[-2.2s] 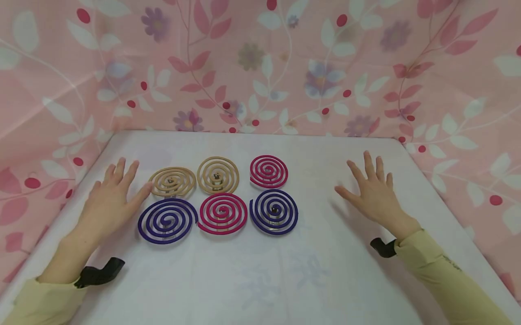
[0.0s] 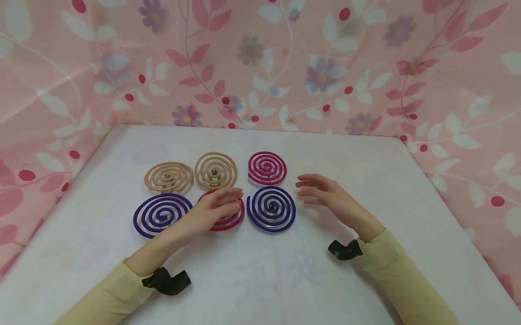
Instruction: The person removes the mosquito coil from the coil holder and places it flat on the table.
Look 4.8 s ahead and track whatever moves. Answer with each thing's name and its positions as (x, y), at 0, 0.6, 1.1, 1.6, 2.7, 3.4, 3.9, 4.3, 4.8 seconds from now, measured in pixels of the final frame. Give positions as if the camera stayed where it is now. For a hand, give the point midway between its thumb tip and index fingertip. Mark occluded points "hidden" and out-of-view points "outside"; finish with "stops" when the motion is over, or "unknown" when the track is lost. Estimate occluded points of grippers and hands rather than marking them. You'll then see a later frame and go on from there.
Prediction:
purple mosquito coil: (271, 209) (271, 209) (271, 209) (271, 209) (273, 204) (283, 170) (287, 146) (293, 135) (305, 131)
left hand: (238, 199) (242, 203) (243, 204) (243, 205) (239, 198) (250, 164) (257, 140) (263, 128) (278, 124)
right hand: (299, 183) (290, 194) (290, 197) (290, 198) (292, 196) (303, 161) (308, 139) (315, 130) (326, 130)

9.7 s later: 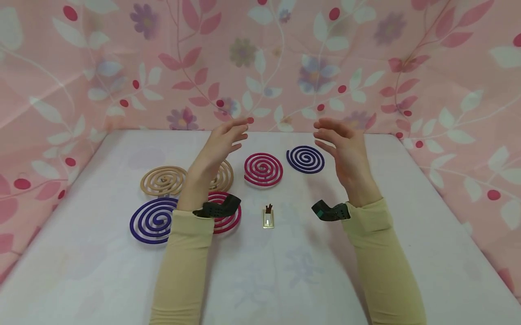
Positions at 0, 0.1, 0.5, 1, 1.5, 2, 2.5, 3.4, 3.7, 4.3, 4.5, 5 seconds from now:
pink mosquito coil: (264, 170) (264, 170) (264, 170) (264, 170) (264, 170) (264, 170) (264, 170) (263, 169) (263, 168) (264, 165) (265, 161) (267, 153)
right hand: (318, 123) (317, 124) (312, 126) (299, 133) (291, 142) (283, 152) (281, 160) (279, 163) (279, 162) (281, 159) (283, 156) (288, 149)

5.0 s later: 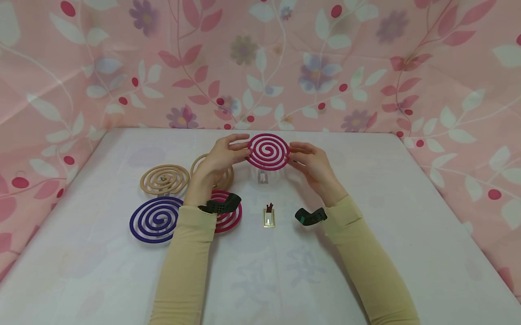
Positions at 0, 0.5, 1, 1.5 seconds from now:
pink mosquito coil: (268, 152) (270, 149) (278, 139) (285, 136)
left hand: (247, 142) (250, 140) (254, 131) (259, 130)
right hand: (289, 148) (292, 144) (300, 136) (308, 133)

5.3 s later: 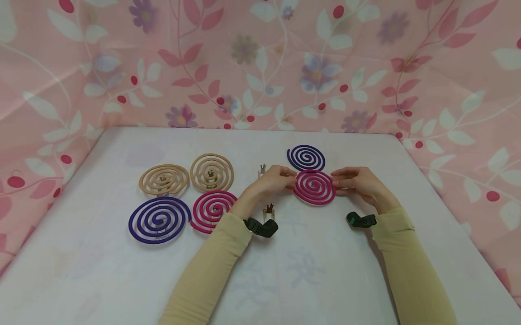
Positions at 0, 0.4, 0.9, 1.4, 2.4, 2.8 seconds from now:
left hand: (296, 178) (296, 178) (295, 180) (295, 180) (268, 137) (261, 140)
right hand: (333, 178) (333, 178) (333, 178) (333, 176) (338, 150) (327, 148)

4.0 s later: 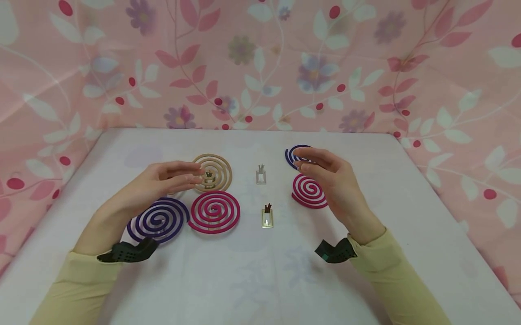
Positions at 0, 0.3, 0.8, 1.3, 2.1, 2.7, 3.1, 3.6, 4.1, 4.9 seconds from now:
pink mosquito coil: (215, 212) (215, 212) (215, 212) (215, 212) (215, 212) (214, 212) (214, 211) (214, 209) (215, 207) (223, 194)
left hand: (194, 174) (189, 177) (188, 189) (190, 193) (194, 198) (197, 200) (196, 200) (196, 199) (196, 197) (200, 187)
right hand: (300, 158) (292, 162) (280, 172) (259, 189) (237, 201) (234, 206) (234, 206) (233, 205) (233, 204) (245, 188)

